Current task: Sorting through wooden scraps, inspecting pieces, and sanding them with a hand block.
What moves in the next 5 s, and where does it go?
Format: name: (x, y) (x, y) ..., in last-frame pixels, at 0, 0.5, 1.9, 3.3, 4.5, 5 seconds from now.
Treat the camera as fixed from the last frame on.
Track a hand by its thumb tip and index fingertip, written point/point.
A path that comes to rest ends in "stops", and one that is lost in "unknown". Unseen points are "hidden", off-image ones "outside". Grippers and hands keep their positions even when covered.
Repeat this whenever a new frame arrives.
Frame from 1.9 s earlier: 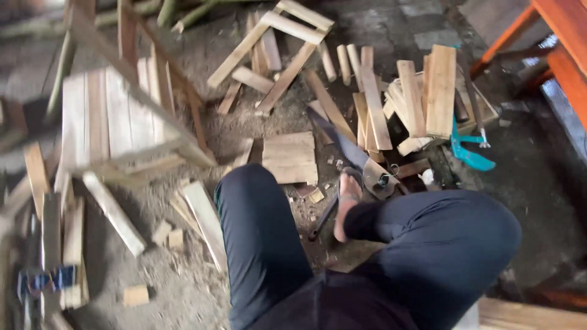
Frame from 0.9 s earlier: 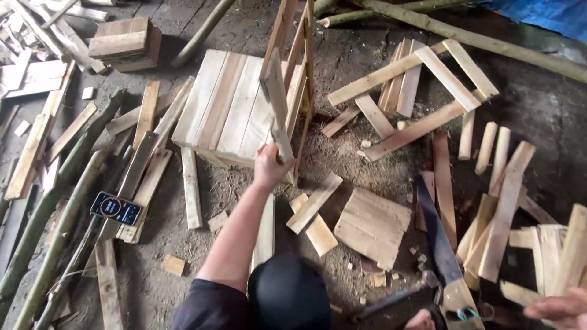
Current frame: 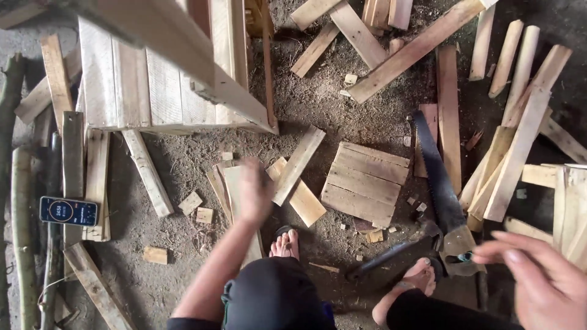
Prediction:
grey-green wooden plank: (299, 165) (323, 193) (350, 195) (386, 233) (383, 230) (336, 229)
left hand: (266, 179)/(260, 155) (286, 225)/(277, 201) (283, 260)/(290, 212) (361, 299)/(359, 295) (364, 287)/(349, 292) (360, 258)/(367, 246)
right hand: (510, 257)/(500, 235) (368, 170)/(371, 158) (450, 213)/(440, 200) (507, 239)/(499, 249) (520, 235)/(507, 249) (534, 263)/(529, 249)

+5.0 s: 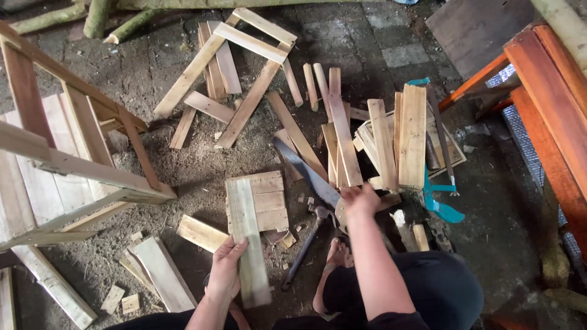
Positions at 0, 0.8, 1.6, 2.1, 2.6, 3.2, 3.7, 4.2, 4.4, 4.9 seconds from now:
grey-green wooden plank: (248, 242) (242, 237) (225, 237) (188, 227) (195, 238) (202, 209) (183, 228) (173, 224) (175, 227) (202, 242)
yellow-brown wooden plank: (331, 150) (331, 150) (331, 150) (331, 150) (335, 151) (302, 145) (214, 236) (201, 224) (205, 226) (222, 235)
narrow pale wooden slat: (382, 144) (359, 134) (444, 127) (445, 142) stops
left hand: (245, 243)/(250, 232) (236, 233)/(242, 221) (221, 235)/(223, 226) (187, 233)/(192, 219) (195, 246)/(200, 235) (191, 212)/(205, 202) (200, 227)/(203, 209) (161, 229)/(190, 207) (164, 236)/(190, 211) (202, 282)/(200, 253)
right hand: (366, 185)/(366, 179) (365, 176)/(369, 168) (449, 168)/(452, 162) (357, 170)/(350, 173) (333, 169)/(342, 167) (311, 145)/(308, 142) (206, 236)/(207, 226) (268, 255)/(262, 253) (270, 251)/(264, 249) (274, 250)/(263, 235)

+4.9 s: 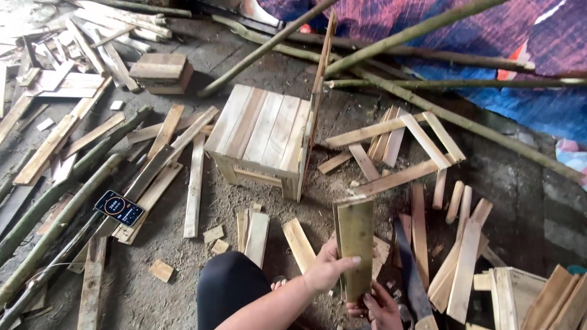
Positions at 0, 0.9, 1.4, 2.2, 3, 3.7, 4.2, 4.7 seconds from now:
grey-green wooden plank: (338, 243) hidden hidden hidden (323, 272) (331, 248) (334, 246) (349, 243)
yellow-brown wooden plank: (357, 249) (361, 255) (358, 258) (354, 280) (353, 287) (355, 255) (356, 240) (370, 234)
left hand: (359, 263)/(366, 245) (363, 258)/(371, 247) (362, 252)/(368, 241) (336, 214)/(361, 207) (345, 299)/(344, 278) (336, 251)/(345, 240) (351, 261)/(345, 236) (362, 244)/(359, 233)
right hand: (365, 297)/(361, 279) (365, 313)/(362, 300) (360, 312)/(354, 298) (351, 324)/(344, 304) (377, 292)/(371, 286) (377, 273)/(370, 247) (378, 277)/(385, 267) (387, 264)/(395, 259)

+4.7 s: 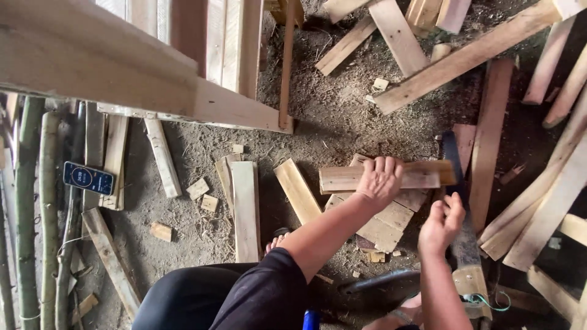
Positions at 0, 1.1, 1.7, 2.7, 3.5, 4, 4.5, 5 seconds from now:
grey-green wooden plank: (380, 179) (354, 177) (352, 174) (361, 170) (352, 172) (354, 173) stops
yellow-brown wooden plank: (413, 167) (390, 167) (384, 162) (391, 161) (407, 174) (412, 176) (417, 185) (407, 179)
hand saw with wooden handle: (461, 229) (461, 229) (461, 229) (461, 229) (444, 219) (463, 217) (486, 222) (415, 205)
left hand: (399, 178)/(395, 161) (374, 191)/(370, 161) (381, 192)/(379, 155) (388, 188)/(387, 157) (394, 172)/(388, 171) (396, 173)/(387, 168) (401, 174)/(395, 166) (402, 164)/(390, 166)
right hand: (439, 201)/(454, 192) (411, 194)/(428, 170) (393, 190)/(398, 162) (400, 190)/(405, 165) (459, 259)/(483, 267) (456, 280)/(482, 292) (427, 288)/(458, 282) (400, 275)/(420, 254)

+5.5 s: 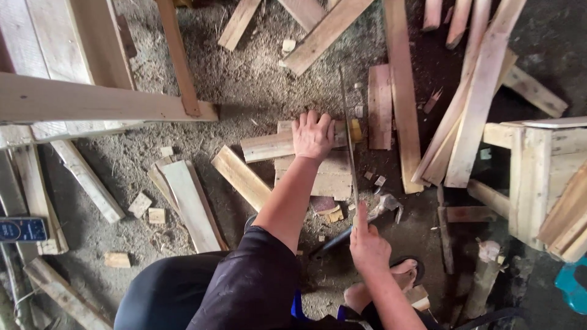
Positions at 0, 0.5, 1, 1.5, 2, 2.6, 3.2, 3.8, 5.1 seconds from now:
hand saw with wooden handle: (351, 156) (353, 160) (352, 163) (351, 163) (350, 158) (349, 120) (347, 131) (350, 126) (348, 141)
right hand: (353, 228)/(365, 202) (356, 236)/(366, 209) (354, 235)/(363, 210) (354, 234)/(366, 212) (352, 230)/(360, 209) (352, 195)/(358, 167) (350, 206)/(357, 178) (349, 209)/(366, 175) (352, 218)/(358, 191)

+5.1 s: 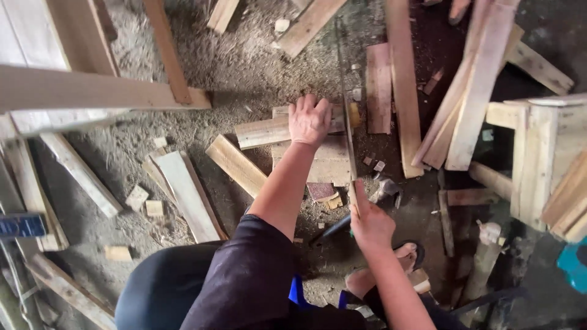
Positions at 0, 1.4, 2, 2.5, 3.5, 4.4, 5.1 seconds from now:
hand saw with wooden handle: (348, 128) (352, 152) (353, 164) (349, 124) (350, 135) (351, 145) (356, 161)
right hand: (354, 206)/(359, 179) (360, 229)/(367, 205) (360, 241)/(367, 215) (355, 199)/(361, 175) (356, 211)/(361, 185) (361, 221)/(368, 198) (362, 239)/(371, 214)

